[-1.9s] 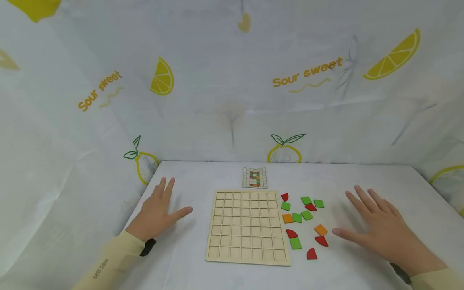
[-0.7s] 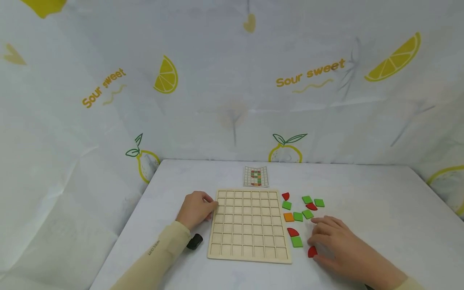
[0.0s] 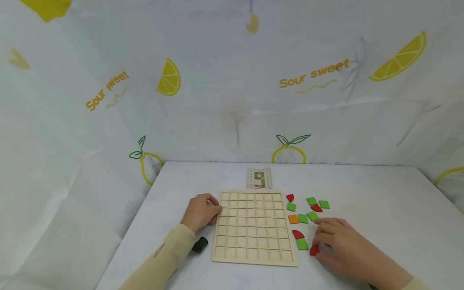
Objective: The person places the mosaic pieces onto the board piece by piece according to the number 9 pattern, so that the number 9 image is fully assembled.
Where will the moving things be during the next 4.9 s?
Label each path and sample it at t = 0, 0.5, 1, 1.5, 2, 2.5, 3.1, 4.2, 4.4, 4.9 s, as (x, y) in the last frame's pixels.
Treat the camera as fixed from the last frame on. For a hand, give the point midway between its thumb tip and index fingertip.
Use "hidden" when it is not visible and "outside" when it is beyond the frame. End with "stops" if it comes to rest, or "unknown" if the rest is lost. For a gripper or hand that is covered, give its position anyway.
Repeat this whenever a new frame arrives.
red quarter-circle mosaic piece: (314, 251) (287, 223) (248, 206) (241, 203) stops
right hand: (320, 256) (294, 227) (255, 209) (248, 205) (248, 206) (249, 206) (249, 206) (252, 204) (266, 201) (322, 203)

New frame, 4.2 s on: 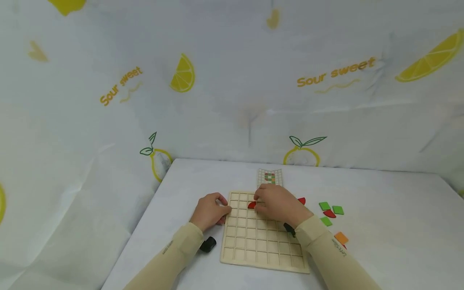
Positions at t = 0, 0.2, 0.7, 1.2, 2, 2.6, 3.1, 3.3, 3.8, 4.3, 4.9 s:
green square mosaic piece: (338, 210) (338, 210) (338, 210) (338, 210) (339, 209) (339, 209) (336, 205) (328, 203) (294, 197) (269, 200) (262, 205)
right hand: (262, 206) (277, 203) (336, 208) (349, 212) (349, 213) (349, 213) (345, 210) (336, 208) (300, 202) (276, 202) (269, 207)

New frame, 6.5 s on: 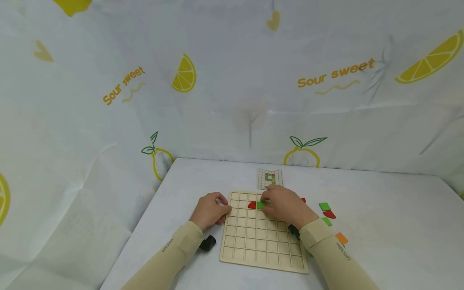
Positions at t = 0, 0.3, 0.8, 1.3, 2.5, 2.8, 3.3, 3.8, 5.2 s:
red quarter-circle mosaic piece: (304, 200) (304, 200) (304, 200) (304, 200) (301, 199) (302, 199) (305, 199) (302, 199) (270, 204)
right hand: (268, 209) (268, 209) (281, 201) (310, 202) (308, 203) (309, 203) (311, 203) (308, 204) (277, 208)

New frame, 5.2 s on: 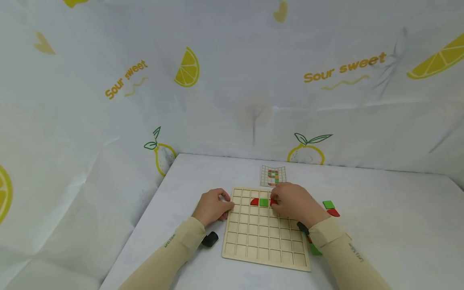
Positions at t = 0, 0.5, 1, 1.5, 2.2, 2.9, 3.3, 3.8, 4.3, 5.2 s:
green square mosaic piece: (328, 205) (328, 205) (328, 205) (328, 205) (328, 205) (329, 203) (329, 203) (329, 203) (331, 204) (307, 202)
right hand: (280, 206) (278, 206) (278, 205) (278, 205) (280, 202) (332, 204) (336, 207) (340, 209) (341, 208) (316, 207)

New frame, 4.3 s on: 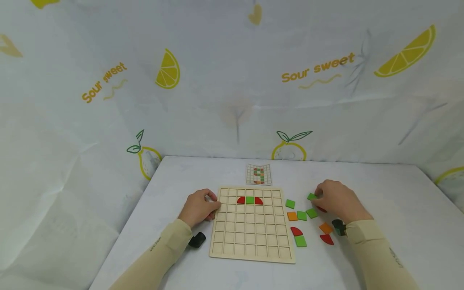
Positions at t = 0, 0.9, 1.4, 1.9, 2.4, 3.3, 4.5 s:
green square mosaic piece: (312, 197) (290, 197) (257, 200) (244, 205) (240, 207) stops
right hand: (322, 202) (299, 202) (266, 204) (252, 208) (249, 208) (249, 209) (293, 212)

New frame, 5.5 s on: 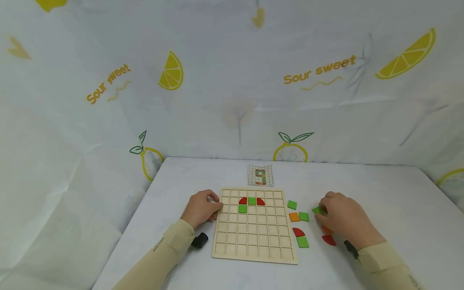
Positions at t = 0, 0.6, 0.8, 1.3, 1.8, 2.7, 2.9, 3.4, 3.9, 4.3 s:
green square mosaic piece: (318, 211) (316, 211) (310, 207) (282, 204) (265, 206) (261, 208) stops
right hand: (328, 217) (326, 216) (319, 213) (291, 208) (272, 209) (270, 210) (270, 210) (270, 211) (270, 210) (285, 206)

